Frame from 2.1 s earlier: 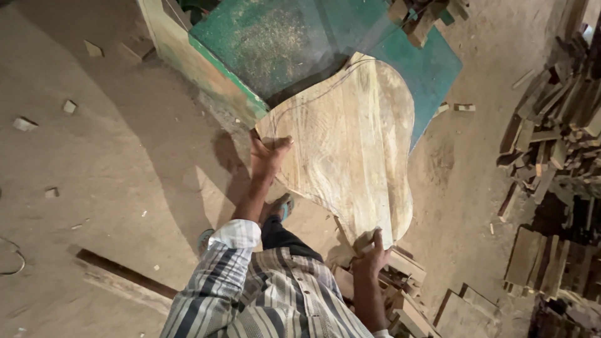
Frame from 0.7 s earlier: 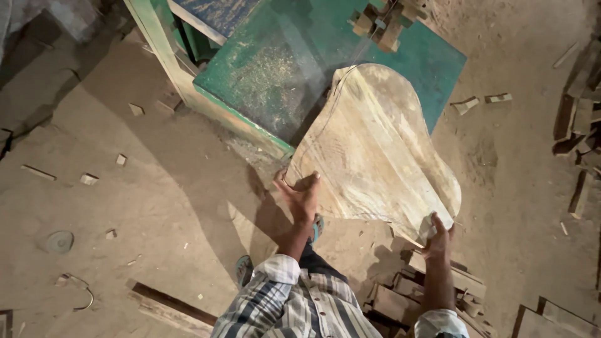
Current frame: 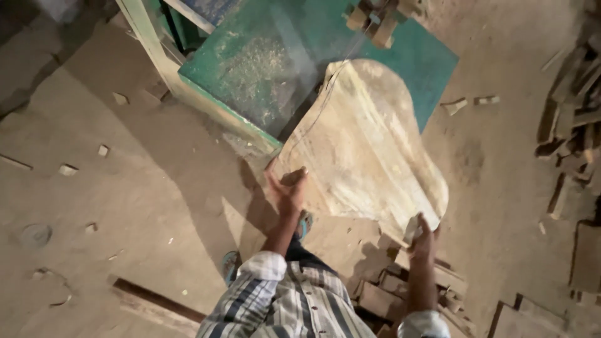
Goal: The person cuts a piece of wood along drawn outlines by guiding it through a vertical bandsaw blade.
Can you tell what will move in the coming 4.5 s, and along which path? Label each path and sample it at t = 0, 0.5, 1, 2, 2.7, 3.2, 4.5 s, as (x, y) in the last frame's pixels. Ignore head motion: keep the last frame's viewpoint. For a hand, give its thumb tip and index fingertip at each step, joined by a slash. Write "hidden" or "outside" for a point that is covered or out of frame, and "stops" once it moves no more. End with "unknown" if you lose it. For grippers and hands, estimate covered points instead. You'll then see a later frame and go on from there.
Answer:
curved wooden board with drawn outlines: (362, 148) (360, 155) (352, 157) (339, 157) (342, 155) (344, 159) (348, 159)
left hand: (303, 169)/(273, 157) (297, 162)/(274, 147) (288, 153)/(265, 135) (276, 136)/(253, 113) (279, 146)/(257, 125) (280, 148)/(259, 128) (283, 130)/(272, 114)
right hand: (420, 218)/(428, 214) (411, 228)/(420, 225) (395, 236)/(402, 235) (372, 239)/(378, 237) (372, 246)/(379, 234) (380, 242)/(387, 236) (375, 245)/(397, 243)

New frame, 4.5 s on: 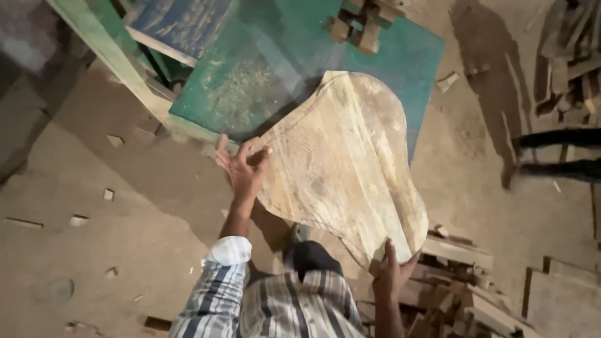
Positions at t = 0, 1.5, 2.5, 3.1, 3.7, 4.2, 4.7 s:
curved wooden board with drawn outlines: (343, 163) (358, 165) (358, 162) (360, 157) (354, 156) (356, 159) (359, 155)
left hand: (270, 151)/(256, 138) (282, 151)/(278, 142) (279, 151)/(272, 142) (280, 146)/(272, 138) (276, 193)/(269, 147) (274, 184)/(265, 149) (273, 167)/(266, 145)
right hand: (390, 243)/(413, 236) (405, 243)/(426, 236) (409, 226)/(427, 217) (412, 218)/(429, 211) (410, 222)/(423, 219) (407, 225)/(420, 222) (407, 220)/(420, 217)

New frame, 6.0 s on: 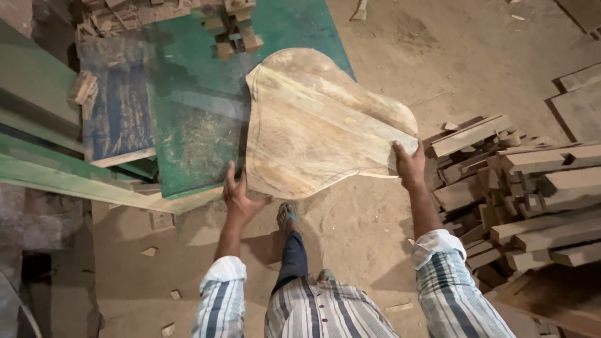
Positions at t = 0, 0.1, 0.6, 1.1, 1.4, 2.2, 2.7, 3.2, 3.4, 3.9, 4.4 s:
curved wooden board with drawn outlines: (322, 127) (325, 126) (323, 119) (322, 117) (319, 113) (318, 112) (320, 111) (316, 104) (315, 102) (315, 103) (319, 108)
right hand: (397, 143)/(410, 136) (400, 144)/(413, 137) (399, 139)/(409, 132) (396, 130)/(404, 122) (395, 120)/(404, 113) (394, 120)/(401, 115) (394, 116)/(404, 110) (390, 109)/(398, 102) (390, 107)/(401, 101) (387, 116)/(414, 108) (385, 125)/(401, 122)

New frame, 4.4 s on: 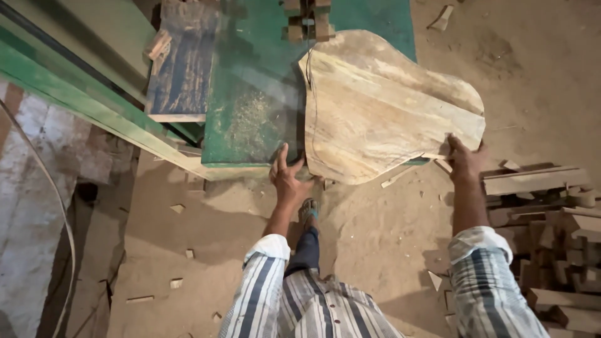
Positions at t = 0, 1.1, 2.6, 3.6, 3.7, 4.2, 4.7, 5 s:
curved wooden board with drawn outlines: (381, 109) (376, 102) (371, 94) (385, 100) stops
left hand: (323, 179)/(304, 159) (326, 176)/(306, 162) (322, 169)/(288, 146) (325, 166)/(310, 152) stops
right hand: (452, 135)/(471, 133) (448, 120)/(463, 119) (441, 108)/(460, 100) (452, 130)/(471, 126) stops

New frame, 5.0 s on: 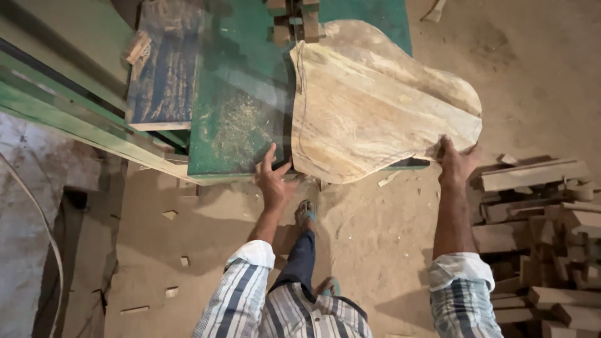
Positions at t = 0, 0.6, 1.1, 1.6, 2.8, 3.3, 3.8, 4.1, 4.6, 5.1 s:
curved wooden board with drawn outlines: (373, 103) (375, 108) (376, 112) (375, 109) (367, 101) (367, 97) (363, 92) (363, 90) (358, 98) (352, 91)
left hand: (308, 175)/(294, 159) (314, 175)/(293, 168) (317, 177)/(294, 165) (316, 177)/(293, 166) (310, 174)/(286, 164) (309, 173)/(285, 164) (304, 171)/(284, 161) (301, 175)/(285, 164) (296, 175)/(281, 165) (299, 167)/(278, 170)
right hand: (446, 136)/(468, 132) (447, 147)/(470, 141) (449, 152)/(473, 147) (450, 145)/(469, 141) (439, 131)/(461, 128) (439, 122)/(460, 117) (435, 110)/(460, 106) (437, 106)/(460, 98) (437, 103)/(461, 95) (439, 102)/(464, 92)

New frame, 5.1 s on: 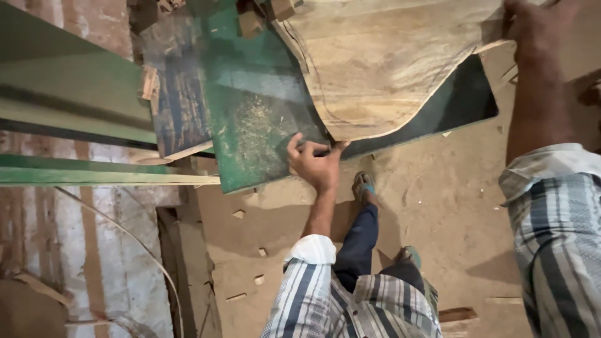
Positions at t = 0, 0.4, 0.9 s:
left hand: (348, 142)/(326, 152) (344, 138)/(317, 152) (340, 135)/(313, 149)
right hand: (512, 13)/outside (508, 11)/outside (510, 16)/(546, 1)

